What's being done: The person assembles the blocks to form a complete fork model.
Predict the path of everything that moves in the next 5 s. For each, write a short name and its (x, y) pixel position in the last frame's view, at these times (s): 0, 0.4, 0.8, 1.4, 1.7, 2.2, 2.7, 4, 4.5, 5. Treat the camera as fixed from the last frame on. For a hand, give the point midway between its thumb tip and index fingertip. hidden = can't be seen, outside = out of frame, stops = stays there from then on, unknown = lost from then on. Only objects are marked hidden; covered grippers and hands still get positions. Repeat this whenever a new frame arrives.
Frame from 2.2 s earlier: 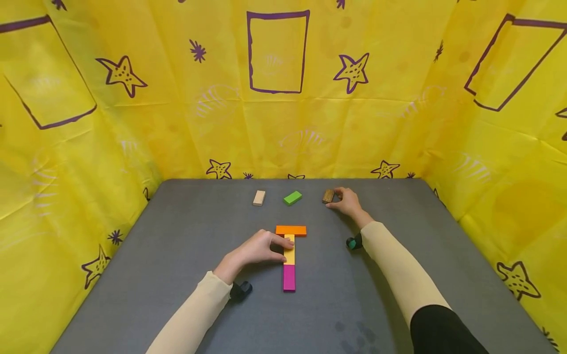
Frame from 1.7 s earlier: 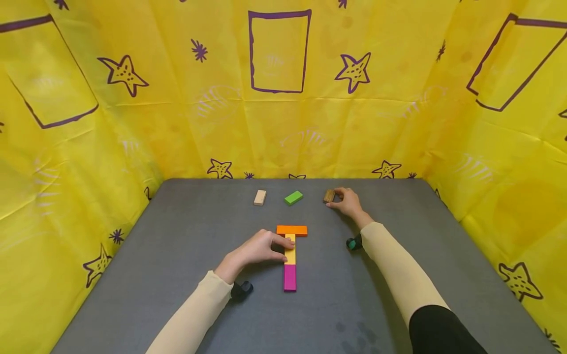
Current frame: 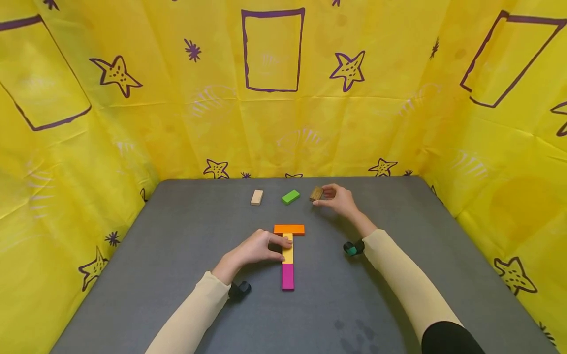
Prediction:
brown wooden block: (316, 194) (311, 199) (307, 205) (305, 212) stops
right hand: (316, 197) (311, 202) (306, 207) (304, 215) stops

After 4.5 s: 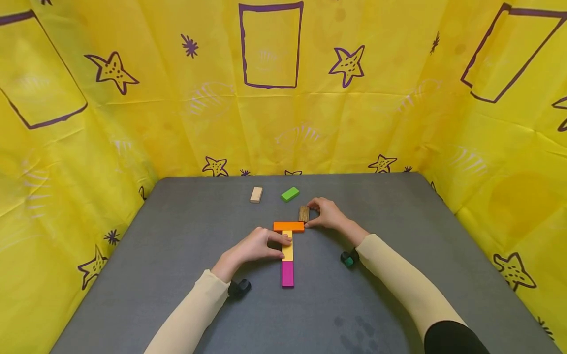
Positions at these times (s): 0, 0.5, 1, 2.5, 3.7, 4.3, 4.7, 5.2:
right hand: (303, 217) (304, 217) (304, 217) (305, 200) (287, 191) stops

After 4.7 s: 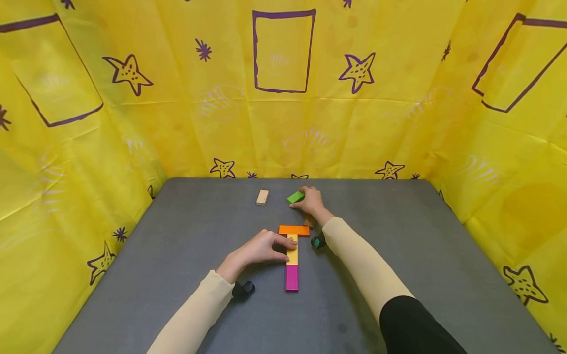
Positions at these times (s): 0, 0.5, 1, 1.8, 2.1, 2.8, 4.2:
green block: (296, 197) (297, 195) (295, 196) (293, 200) (293, 202) (295, 212) (294, 216)
right hand: (292, 198) (293, 197) (292, 196) (290, 201) (291, 204) (293, 214) (292, 218)

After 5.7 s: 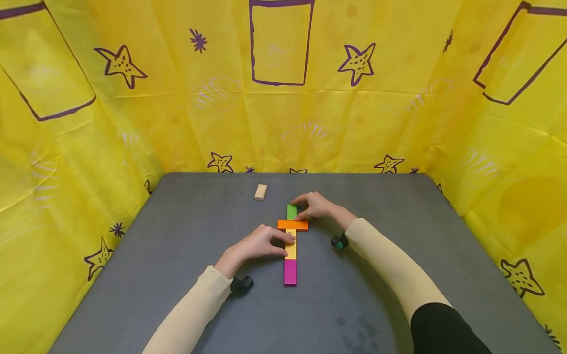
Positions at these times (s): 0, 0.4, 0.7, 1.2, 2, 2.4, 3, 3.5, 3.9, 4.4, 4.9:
right hand: (289, 213) (289, 213) (289, 213) (288, 212) (305, 198) (307, 208) (303, 216) stops

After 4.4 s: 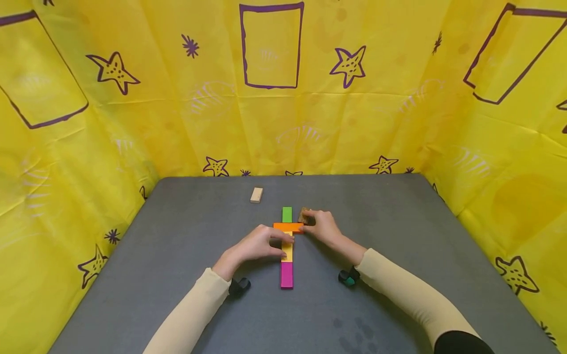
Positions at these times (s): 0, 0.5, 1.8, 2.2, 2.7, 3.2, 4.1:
cream wooden block: (256, 195) (256, 195) (257, 195) (257, 195) (260, 193) (267, 198) (273, 210)
left hand: (286, 248) (270, 195) (254, 195) (254, 196) (257, 194) (264, 198) (270, 211)

